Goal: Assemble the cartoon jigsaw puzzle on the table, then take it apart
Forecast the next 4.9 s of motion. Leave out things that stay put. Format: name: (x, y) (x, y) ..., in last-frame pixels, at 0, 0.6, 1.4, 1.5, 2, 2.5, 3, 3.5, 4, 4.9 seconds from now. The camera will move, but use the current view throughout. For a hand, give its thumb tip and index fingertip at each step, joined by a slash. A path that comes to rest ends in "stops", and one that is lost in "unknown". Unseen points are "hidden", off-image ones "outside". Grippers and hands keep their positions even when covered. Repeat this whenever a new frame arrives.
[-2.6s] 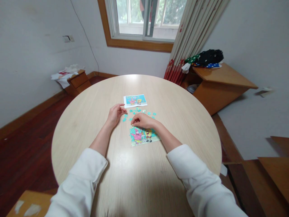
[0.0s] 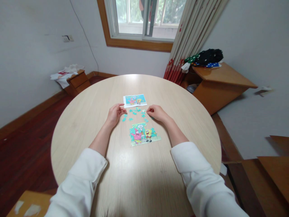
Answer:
left hand: (120, 104)/(123, 105) (122, 107)/(122, 109) (125, 110)/(125, 110) (125, 110)/(125, 110) (124, 109)/(124, 109) (121, 108)/(123, 108) stops
right hand: (149, 113)/(147, 114) (149, 113)/(149, 113) (149, 112)/(149, 113) (149, 112)/(149, 113) (149, 112)/(149, 113) (149, 111)/(149, 112) (150, 108)/(147, 108) (138, 111)/(138, 115) (142, 111)/(143, 110) (138, 113)/(136, 112)

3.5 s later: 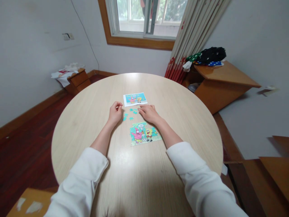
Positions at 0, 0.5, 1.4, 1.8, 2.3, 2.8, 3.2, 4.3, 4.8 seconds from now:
light green puzzle piece: (139, 107) (144, 109) (138, 109) (129, 124) (129, 125) (129, 125) (130, 125) (132, 125) (132, 125)
left hand: (121, 108)/(122, 107) (121, 107)/(122, 107) (120, 107)/(122, 106) (120, 107)/(122, 106) (121, 107)/(122, 106) (121, 107)/(122, 107) (121, 107)/(122, 107) (125, 111)/(125, 114) (130, 122)/(134, 125)
right hand: (139, 110)/(138, 114) (143, 110)/(144, 110) (138, 112)/(137, 111) (130, 124)/(128, 126) (130, 124)/(128, 127) (132, 125)/(128, 128) (132, 125)/(129, 126) (161, 104)/(161, 104) (161, 105)/(161, 104)

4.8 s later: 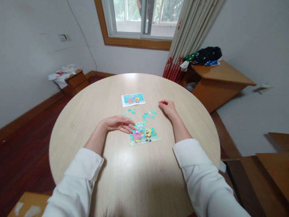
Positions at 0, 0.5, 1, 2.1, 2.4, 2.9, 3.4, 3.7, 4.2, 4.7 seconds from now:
teal puzzle piece: (147, 115) (147, 115) (147, 115) (147, 115) (147, 115) (148, 116) (147, 115) (147, 117) (150, 125) (150, 126)
left hand: (128, 122)/(133, 125) (122, 111)/(123, 111) (110, 104)/(108, 105) (110, 104)/(107, 105) (110, 104)/(107, 105) (110, 104)/(107, 105) (109, 104)/(106, 105) (112, 104)/(108, 106) (120, 108)/(118, 108) (120, 108)/(118, 108)
right hand: (159, 104)/(159, 104) (158, 105)/(158, 104) (150, 117)/(149, 114) (150, 117)/(145, 115) (150, 117)/(145, 115) (148, 117)/(147, 116) (148, 118)/(149, 117) (147, 119)/(143, 116) (148, 127)/(150, 123) (149, 129)/(151, 125)

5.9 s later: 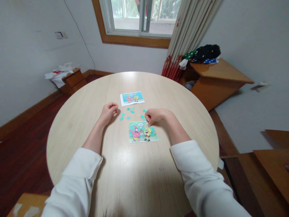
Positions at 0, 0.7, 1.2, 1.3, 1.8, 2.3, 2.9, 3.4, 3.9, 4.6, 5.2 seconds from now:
left hand: (118, 108)/(117, 107) (123, 110)/(122, 110) (146, 132)/(141, 133) (146, 132)/(141, 133) (146, 131)/(141, 133) (139, 128)/(144, 128) (118, 112)/(121, 112) (119, 115)/(119, 116) (126, 117)/(127, 115) (127, 119)/(127, 119) (127, 119)/(127, 118)
right hand: (150, 127)/(151, 122) (151, 129)/(149, 126) (151, 129)/(148, 125) (151, 129)/(148, 125) (150, 127)/(148, 124) (148, 127)/(150, 122) (156, 107)/(160, 107) stops

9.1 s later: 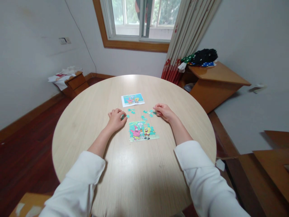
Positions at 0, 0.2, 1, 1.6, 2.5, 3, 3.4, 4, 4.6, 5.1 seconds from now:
teal puzzle piece: (123, 117) (122, 117) (123, 117) (127, 119) (132, 116) (134, 119) (142, 122) (146, 123) stops
left hand: (126, 118)/(126, 117) (127, 118)/(125, 119) (126, 118)/(127, 119) (128, 120)/(127, 119) (133, 118)/(129, 118) (134, 119)/(130, 120) (134, 118)/(129, 120) (135, 123)/(130, 124) (136, 126)/(130, 126) (136, 126)/(131, 126)
right hand: (152, 108)/(157, 109) (152, 108)/(157, 108) (152, 108)/(157, 108) (152, 108)/(157, 108) (133, 119)/(132, 118) (134, 122)/(135, 121) (143, 124)/(142, 124) (148, 124)/(149, 125) (150, 124)/(150, 125) (148, 125)/(149, 124)

